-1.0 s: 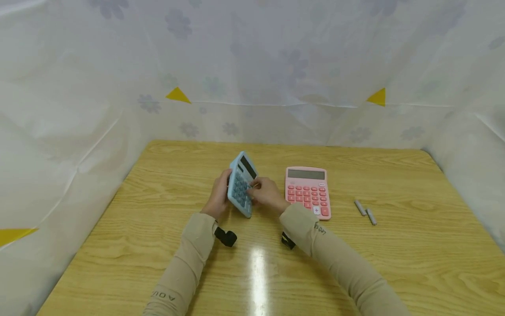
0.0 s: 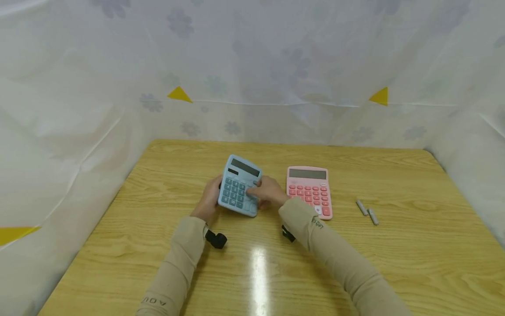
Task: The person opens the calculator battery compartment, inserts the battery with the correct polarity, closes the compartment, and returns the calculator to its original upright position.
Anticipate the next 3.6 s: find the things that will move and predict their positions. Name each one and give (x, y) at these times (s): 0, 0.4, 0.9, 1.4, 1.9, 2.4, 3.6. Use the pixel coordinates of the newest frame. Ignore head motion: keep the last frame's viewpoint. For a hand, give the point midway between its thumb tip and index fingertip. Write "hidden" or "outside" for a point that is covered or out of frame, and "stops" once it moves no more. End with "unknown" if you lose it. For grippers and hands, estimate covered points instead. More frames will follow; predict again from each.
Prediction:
left hand: (229, 175) (225, 178) (222, 181) (225, 183) (228, 188) (229, 188) (240, 192)
right hand: (254, 192) (255, 193) (255, 190) (255, 187) (255, 186) (257, 188) (289, 196)

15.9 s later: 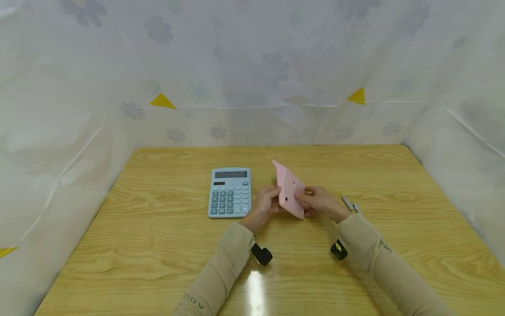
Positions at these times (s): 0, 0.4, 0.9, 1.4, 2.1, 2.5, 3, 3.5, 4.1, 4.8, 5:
left hand: (287, 187) (285, 188) (281, 197) (280, 200) (280, 202) (278, 204) stops
right hand: (300, 191) (303, 192) (305, 194) (307, 195) (308, 196) (307, 197) (308, 195) (299, 184) (289, 184) stops

